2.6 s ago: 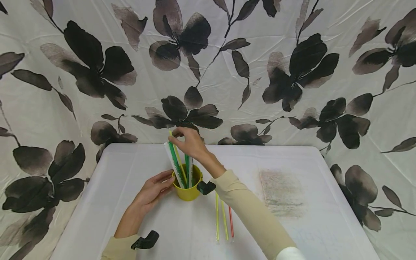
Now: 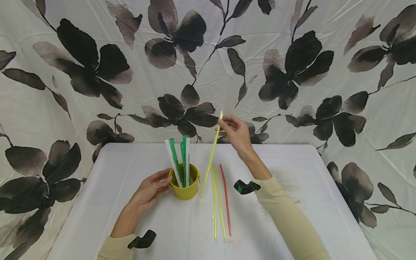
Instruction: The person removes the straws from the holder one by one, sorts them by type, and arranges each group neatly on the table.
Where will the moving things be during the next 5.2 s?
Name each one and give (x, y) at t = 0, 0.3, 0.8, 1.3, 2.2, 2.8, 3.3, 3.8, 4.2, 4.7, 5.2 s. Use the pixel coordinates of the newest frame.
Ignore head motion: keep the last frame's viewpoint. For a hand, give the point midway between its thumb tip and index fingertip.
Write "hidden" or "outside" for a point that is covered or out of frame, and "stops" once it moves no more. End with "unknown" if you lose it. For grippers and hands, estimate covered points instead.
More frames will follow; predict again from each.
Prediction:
thin yellow straw: (212, 155) (218, 163) (228, 175) (236, 191) (235, 201) (230, 201) stops
right hand: (213, 121) (219, 128) (225, 141) (230, 154) (225, 167) (220, 168) (218, 168) (220, 168) (222, 162) (218, 154) (207, 151)

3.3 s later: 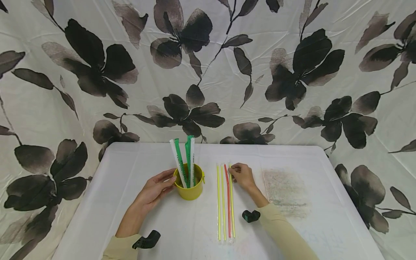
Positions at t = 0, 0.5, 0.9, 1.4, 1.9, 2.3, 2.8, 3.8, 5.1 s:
white paper-wrapped straw: (192, 162) (192, 162) (192, 162) (192, 162) (192, 162) (192, 162) (192, 162) (195, 159) (221, 145)
right hand: (223, 168) (224, 168) (226, 162) (222, 155) (212, 151) (201, 150) (190, 153) (191, 152) (224, 132)

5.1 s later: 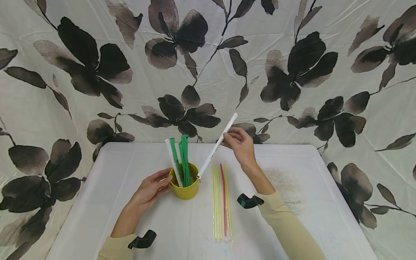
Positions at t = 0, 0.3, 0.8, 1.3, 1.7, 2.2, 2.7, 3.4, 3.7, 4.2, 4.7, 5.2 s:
white paper-wrapped straw: (217, 145) (225, 149) (234, 159) (239, 169) (242, 177) (250, 188) (254, 195) (251, 198) stops
right hand: (219, 133) (226, 136) (234, 145) (237, 153) (240, 160) (244, 170) (248, 178) (243, 182) (243, 182) (244, 179) (244, 172) (241, 162)

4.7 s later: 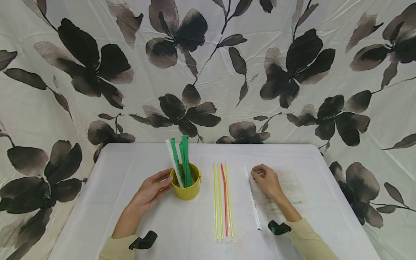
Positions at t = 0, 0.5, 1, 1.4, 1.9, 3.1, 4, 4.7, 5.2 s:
green wrapped straw: (187, 160) (187, 160) (187, 160) (187, 160) (187, 160) (187, 160) (189, 158) (199, 150) (211, 143)
right hand: (245, 170) (242, 161) (235, 153) (228, 149) (219, 146) (187, 149) (183, 154) (193, 142) (208, 131)

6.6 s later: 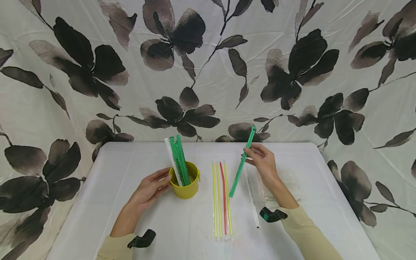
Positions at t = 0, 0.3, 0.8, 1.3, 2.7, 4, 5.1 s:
green wrapped straw: (242, 162) (247, 167) (257, 179) (264, 186) (259, 203) (257, 220) (257, 220)
right hand: (239, 147) (244, 152) (249, 161) (254, 169) (248, 181) (249, 175) (232, 154)

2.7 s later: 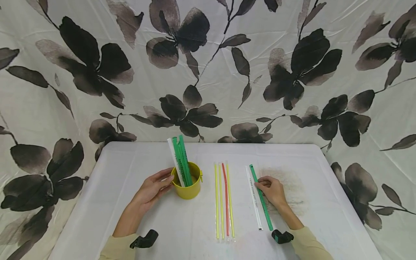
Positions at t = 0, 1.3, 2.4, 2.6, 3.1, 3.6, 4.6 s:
green wrapped straw: (261, 196) (259, 206) stops
right hand: (250, 181) (251, 175) (235, 154) (229, 151) (215, 146) (198, 147) (179, 156)

